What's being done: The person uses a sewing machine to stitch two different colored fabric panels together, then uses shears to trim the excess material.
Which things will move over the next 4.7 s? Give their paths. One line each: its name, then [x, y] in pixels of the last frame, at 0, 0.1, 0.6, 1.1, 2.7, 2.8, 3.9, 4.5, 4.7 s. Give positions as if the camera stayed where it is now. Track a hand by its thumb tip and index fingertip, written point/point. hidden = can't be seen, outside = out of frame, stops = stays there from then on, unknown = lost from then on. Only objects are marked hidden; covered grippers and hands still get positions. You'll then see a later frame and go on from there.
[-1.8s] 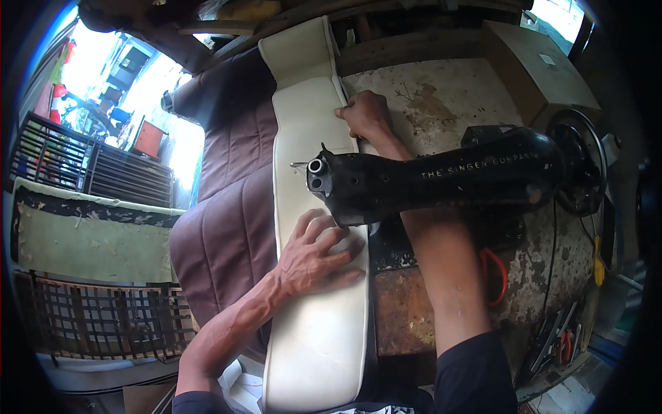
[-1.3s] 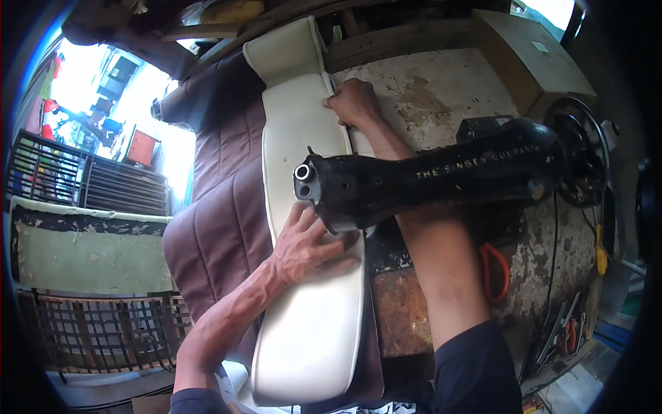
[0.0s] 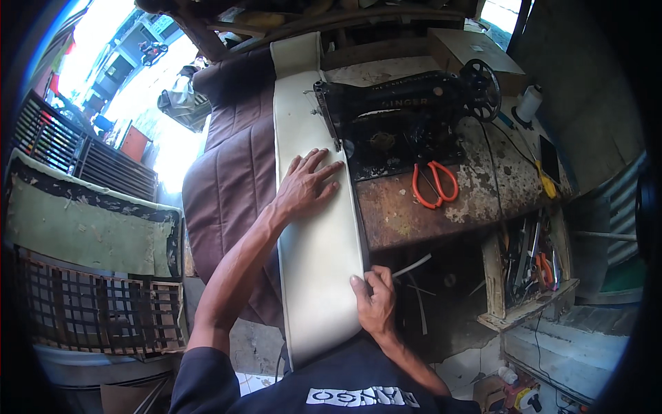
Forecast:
brown and cream upholstery panel: [284, 181] [282, 179] [284, 171] [284, 166] [282, 168] [281, 168] [278, 184] stops
left hand: [333, 186]/[339, 163] [334, 186]/[339, 164] [339, 214]/[349, 190] [333, 222]/[342, 202] [350, 222]/[344, 190] [350, 220]/[344, 188] [340, 182]/[337, 152] [331, 225]/[331, 193] [337, 225]/[334, 193]
right hand: [352, 279]/[361, 281] [351, 281]/[359, 286] [349, 287]/[358, 299] [348, 298]/[359, 303] [330, 113]/[337, 113] [330, 111]/[337, 112] [368, 278]/[372, 274] [354, 304]/[350, 298] [355, 304]/[353, 300]

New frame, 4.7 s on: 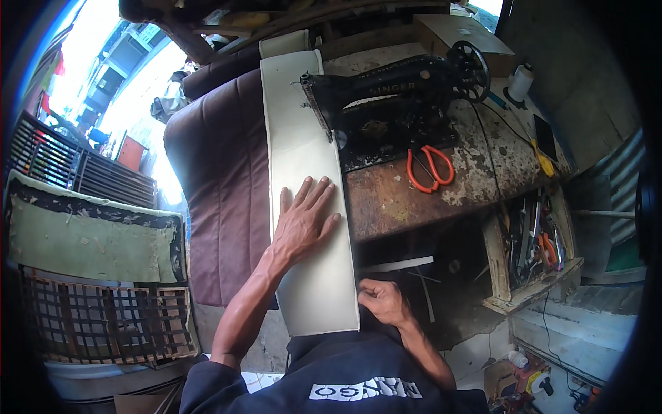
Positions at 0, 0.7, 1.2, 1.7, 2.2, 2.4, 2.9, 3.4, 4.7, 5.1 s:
brown and cream upholstery panel: [273, 181] [275, 185] [276, 182] [274, 179] [273, 172] [272, 170] [272, 156] [273, 143] stops
left hand: [334, 217]/[328, 185] [342, 217]/[334, 187] [347, 221]/[342, 194] [347, 221]/[342, 192] [346, 216]/[341, 187] [344, 210]/[340, 181] [340, 189]/[337, 161] [339, 172]/[340, 155] [329, 220]/[342, 203] [324, 225]/[342, 209]
right hand: [357, 295]/[355, 291] [359, 305]/[362, 307] [367, 291]/[369, 288] [333, 104]/[333, 107] [324, 104]/[324, 103] [324, 105]/[325, 105] [319, 91]/[325, 90] [317, 79]/[322, 82] [372, 191]/[369, 187] [369, 195]/[366, 190]

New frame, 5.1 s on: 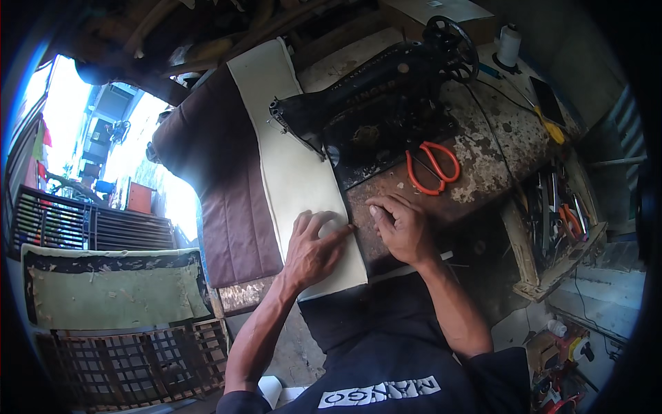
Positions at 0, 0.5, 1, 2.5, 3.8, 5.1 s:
brown and cream upholstery panel: [266, 176] [265, 179] [264, 179] [248, 143] [262, 124] [263, 151]
left hand: [337, 246]/[351, 227] [338, 255]/[358, 244] [342, 260]/[354, 229] [322, 230]/[334, 202] [312, 204]/[331, 183] [334, 193]/[344, 178]
right hand: [375, 209]/[371, 204] [376, 208]/[372, 204] [325, 130]/[327, 126] [299, 108]/[304, 108] [297, 95]/[295, 102] [326, 109]/[334, 119]

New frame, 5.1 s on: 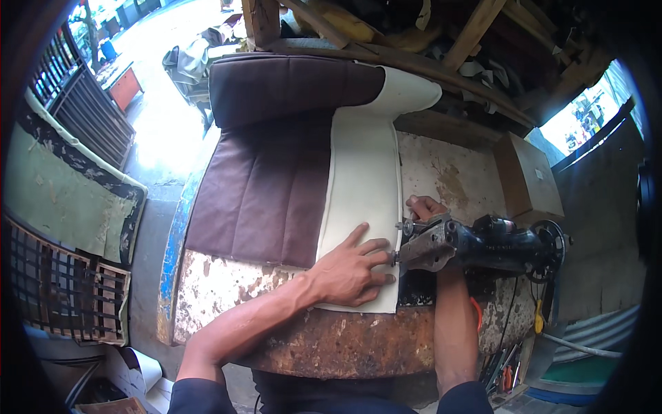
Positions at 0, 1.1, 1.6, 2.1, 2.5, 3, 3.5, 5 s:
brown and cream upholstery panel: [321, 181] [322, 179] [270, 210] [274, 203] [251, 225] [239, 247] hidden [272, 300]
orange-handled shears: [477, 310] [477, 310] [477, 310] [477, 310] [477, 310] [467, 303] [379, 356] [441, 322]
left hand: [376, 291]/[393, 281] [315, 226]/[312, 193] [294, 301]/[271, 265] [320, 246]/[302, 211] [272, 278]/[260, 241] [259, 284]/[251, 261] unknown
right hand: [414, 197]/[408, 207] [465, 216]/[440, 191] [493, 262]/[482, 257] [561, 260]/[560, 259] [555, 209]/[552, 211] [463, 322]/[476, 298] [396, 355]/[366, 345] [330, 389]/[333, 376]

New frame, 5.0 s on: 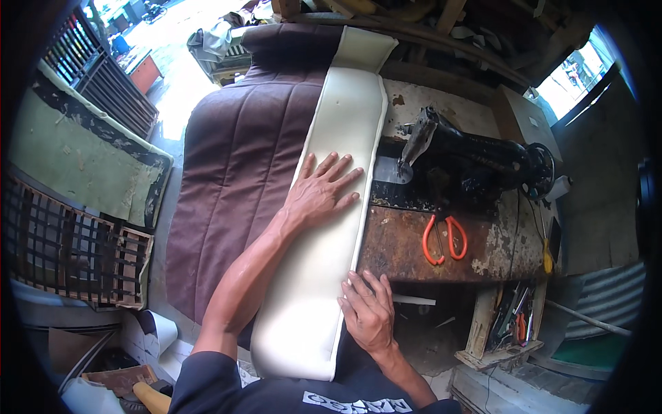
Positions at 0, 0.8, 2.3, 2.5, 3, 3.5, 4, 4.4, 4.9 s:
brown and cream upholstery panel: [292, 202] [282, 203] [268, 257] [268, 257] [264, 242] [232, 225] [222, 234] [230, 225] [228, 226]
orange-handled shears: [444, 226] [444, 226] [371, 349] [396, 324] [322, 306] [281, 246] [319, 345] [307, 338] [294, 335]
left hand: [356, 196]/[360, 169] [347, 154]/[350, 135] [369, 212]/[366, 239] [321, 254]/[306, 223] [259, 315]/[258, 306] [231, 321]/[229, 308] [244, 317]/[248, 305] [240, 312]/[243, 296] [241, 312]/[244, 298]
right hand: [342, 302]/[346, 285] [412, 312]/[439, 326] [373, 373]/[379, 337] [389, 354]/[396, 322] [323, 318]/[320, 295] [288, 264]/[283, 235] [319, 361]/[331, 343] [304, 354]/[316, 342] [293, 350]/[303, 341]

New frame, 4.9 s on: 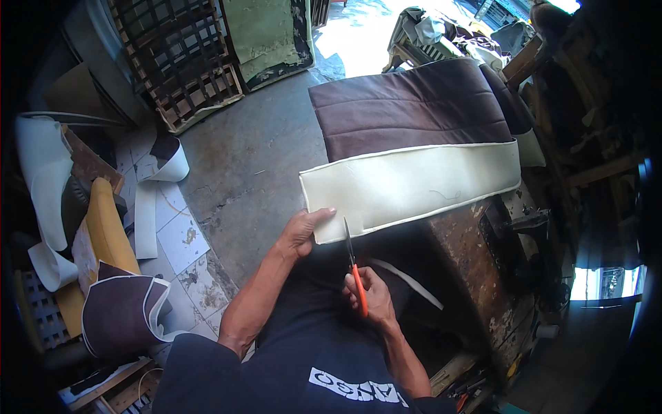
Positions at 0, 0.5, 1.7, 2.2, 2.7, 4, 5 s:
brown and cream upholstery panel: [409, 150] [407, 151] [404, 143] [402, 140] [402, 139] [397, 137] [425, 142]
orange-handled shears: [354, 266] [357, 267] [355, 237] [356, 229] [353, 233] [342, 197] [502, 266]
left hand: [333, 210]/[336, 205] [335, 210]/[339, 205] [333, 193]/[340, 194] [334, 192]/[341, 192] [326, 187]/[335, 188] [324, 185]/[332, 187] [336, 179]/[341, 178]
right hand: [345, 276]/[349, 277] [346, 278]/[350, 279] [344, 244]/[347, 252] [345, 230]/[346, 243] [351, 236]/[343, 250] [338, 199]/[337, 220] [493, 274]/[502, 276]

